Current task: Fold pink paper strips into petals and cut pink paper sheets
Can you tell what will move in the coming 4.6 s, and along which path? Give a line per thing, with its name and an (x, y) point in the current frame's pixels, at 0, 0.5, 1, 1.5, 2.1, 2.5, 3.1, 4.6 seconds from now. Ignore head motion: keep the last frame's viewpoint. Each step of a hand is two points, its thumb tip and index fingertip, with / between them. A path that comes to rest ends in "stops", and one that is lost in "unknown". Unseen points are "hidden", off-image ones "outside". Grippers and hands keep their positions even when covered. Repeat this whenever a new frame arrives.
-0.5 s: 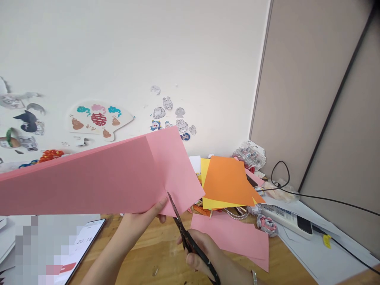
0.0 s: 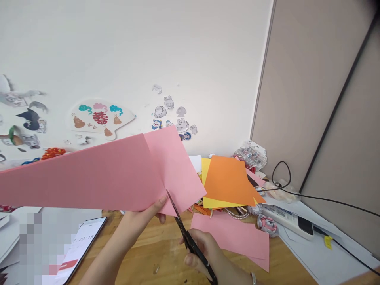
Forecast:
pink paper sheet folded into a triangle: (112, 176) (111, 174) (113, 172) (125, 177) (128, 177) (140, 176) (151, 187) (183, 213)
black-handled scissors: (188, 237) (188, 237) (188, 236) (191, 235) (190, 235) (191, 233) (229, 199) (202, 171)
left hand: (167, 196)/(162, 215) (167, 197)/(164, 214) (166, 196)/(164, 213) (174, 202)/(174, 214) (174, 203)/(174, 214) (172, 200)/(168, 220) (179, 219)/(177, 236) (180, 224)/(187, 229)
right hand: (184, 259)/(181, 245) (182, 260)/(181, 247) (184, 259)/(181, 247) (186, 254)/(184, 244) (184, 257)/(185, 247) (186, 254)/(185, 242) (209, 215)/(216, 195) (199, 190)/(200, 180)

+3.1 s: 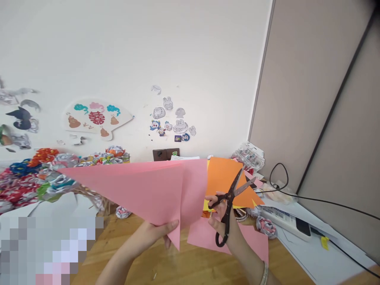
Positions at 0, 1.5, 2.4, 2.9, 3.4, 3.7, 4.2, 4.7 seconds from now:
pink paper sheet folded into a triangle: (150, 190) (183, 216) (161, 187) (112, 184) (106, 185) (115, 186) (137, 190) (139, 190)
black-handled scissors: (229, 202) (202, 173) (222, 161) (181, 230) (182, 233) (182, 227) (186, 220) (186, 217)
left hand: (179, 222)/(177, 241) (180, 228)/(187, 233) (167, 198)/(165, 194) (140, 192)/(134, 183) (137, 191)/(130, 181) (145, 194)/(140, 186) (161, 199)/(159, 193) (162, 200)/(160, 193)
right hand: (209, 218)/(216, 197) (199, 193)/(200, 182) (209, 171)/(211, 161) (182, 256)/(176, 240) (189, 259)/(177, 246) (190, 258)/(178, 249) (188, 248)/(183, 241) (182, 240)/(183, 236)

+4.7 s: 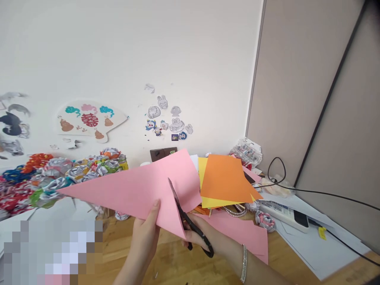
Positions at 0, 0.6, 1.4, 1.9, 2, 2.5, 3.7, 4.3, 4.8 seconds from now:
pink paper sheet folded into a triangle: (135, 192) (129, 194) (127, 194) (128, 195) (128, 196) (137, 198) (146, 201) (146, 200) (156, 203)
left hand: (159, 201)/(158, 194) (159, 203)/(156, 195) (158, 203)/(153, 194) (157, 202)/(155, 194) (158, 202)/(155, 194) (163, 203)/(162, 197) (167, 207)/(167, 202) (169, 207)/(169, 203) (174, 209)/(172, 204)
right hand: (180, 240)/(182, 236) (176, 241)/(180, 235) (177, 238)/(187, 238) (178, 237)/(186, 238) (177, 238)/(186, 237) (179, 231)/(186, 239) (182, 225)/(186, 237) (182, 229)/(186, 234) (183, 224)/(187, 232)

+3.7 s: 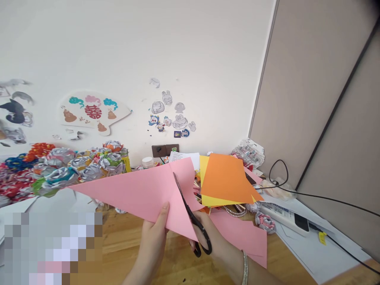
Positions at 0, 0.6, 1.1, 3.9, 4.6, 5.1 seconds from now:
pink paper sheet folded into a triangle: (147, 195) (147, 194) (157, 198) (165, 202) (168, 204) (170, 206)
black-handled scissors: (191, 215) (190, 214) (192, 212) (195, 211) stops
left hand: (168, 202)/(168, 197) (171, 202)/(170, 198) (175, 205)/(173, 200) (182, 210)/(181, 208) stops
right hand: (183, 221)/(186, 233) (182, 224)/(186, 230) (184, 220)/(187, 228) (189, 209)/(193, 222) (186, 216)/(190, 220) (193, 204)/(193, 218)

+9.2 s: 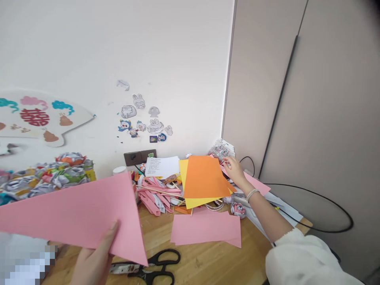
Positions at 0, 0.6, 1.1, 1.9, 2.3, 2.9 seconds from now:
pink paper sheet folded into a triangle: (92, 215) (139, 216) (143, 216) (157, 207) (149, 219) (98, 201)
left hand: (122, 217)/(117, 211) (149, 226)/(148, 224) (155, 229)/(155, 226) (141, 233)/(136, 253) (138, 238)/(137, 253) (115, 220)/(123, 236)
right hand: (225, 163)/(222, 160) (158, 223)/(166, 231) (168, 205)/(170, 218) (178, 199)/(175, 202) (173, 207)/(171, 211) (159, 278)/(163, 259)

